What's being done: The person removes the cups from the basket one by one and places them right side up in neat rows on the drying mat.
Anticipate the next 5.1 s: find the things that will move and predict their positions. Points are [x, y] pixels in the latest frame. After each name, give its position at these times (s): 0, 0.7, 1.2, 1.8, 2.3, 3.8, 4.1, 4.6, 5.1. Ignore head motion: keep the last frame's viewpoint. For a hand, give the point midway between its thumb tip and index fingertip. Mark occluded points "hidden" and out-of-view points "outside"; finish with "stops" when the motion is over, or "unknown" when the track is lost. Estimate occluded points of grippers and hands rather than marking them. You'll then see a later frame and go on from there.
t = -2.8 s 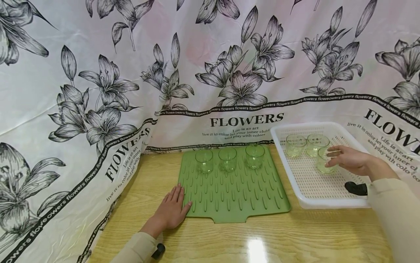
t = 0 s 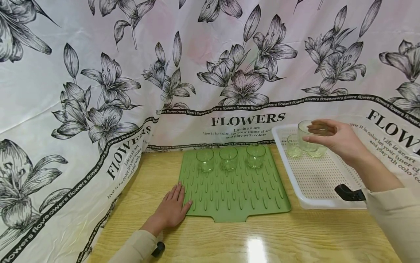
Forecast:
clear green glass cup: [309, 137] [291, 141] [274, 146] [258, 151] [251, 154] [243, 160] [242, 160] [238, 162] [235, 164]
right hand: [310, 129] [292, 134] [275, 139] [259, 144] [252, 148] [242, 157] [241, 157] [237, 159] [235, 160]

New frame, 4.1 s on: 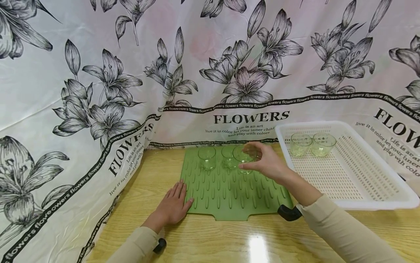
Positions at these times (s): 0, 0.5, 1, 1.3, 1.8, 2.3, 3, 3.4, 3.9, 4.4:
clear green glass cup: [244, 159] [240, 161] [237, 163] [233, 166] [228, 167] [221, 171] [213, 173] [209, 175] [205, 179] [204, 180]
right hand: [243, 156] [239, 158] [237, 159] [234, 161] [228, 164] [222, 166] [214, 170] [210, 171] [206, 173] [206, 174]

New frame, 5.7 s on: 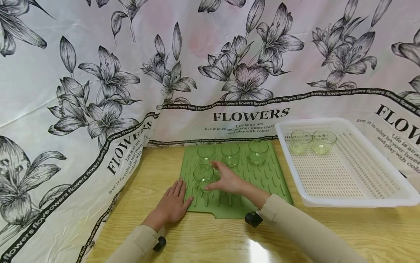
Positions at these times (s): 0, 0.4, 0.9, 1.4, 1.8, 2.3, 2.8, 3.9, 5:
right hand: [211, 173] [219, 171] [226, 170] [233, 166] [240, 164] [253, 162] [277, 157] [310, 138] [306, 138]

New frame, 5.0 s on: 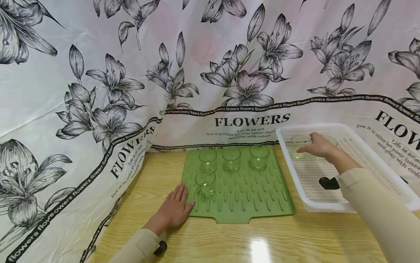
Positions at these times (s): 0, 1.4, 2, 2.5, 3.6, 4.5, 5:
clear green glass cup: [299, 148] [298, 146] [297, 145] [294, 140] [294, 135] [294, 135] [292, 138]
right hand: [307, 142] [301, 143] [300, 141] [295, 136] [296, 129] [296, 130] [293, 133]

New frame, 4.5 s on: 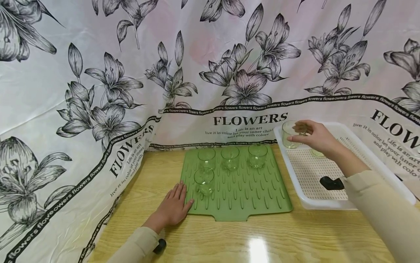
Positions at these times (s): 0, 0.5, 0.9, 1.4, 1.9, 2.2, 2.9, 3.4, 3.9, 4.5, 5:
clear green glass cup: [292, 134] [289, 137] [286, 141] [278, 147] [272, 152] [267, 156] [254, 164] [244, 166] [236, 171] [232, 176] [232, 178]
right hand: [293, 130] [291, 133] [288, 136] [280, 143] [275, 147] [269, 152] [255, 160] [245, 163] [237, 169] [233, 172] [234, 173]

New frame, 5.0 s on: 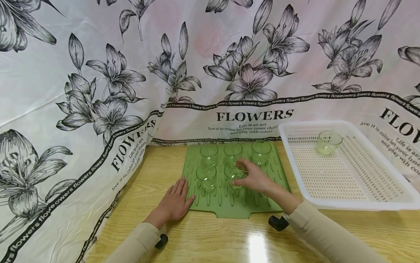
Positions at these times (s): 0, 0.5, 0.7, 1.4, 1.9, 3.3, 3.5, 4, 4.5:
right hand: [236, 170] [238, 170] [237, 171] [243, 169] [247, 167] [297, 153] [308, 148] [330, 139] [334, 137]

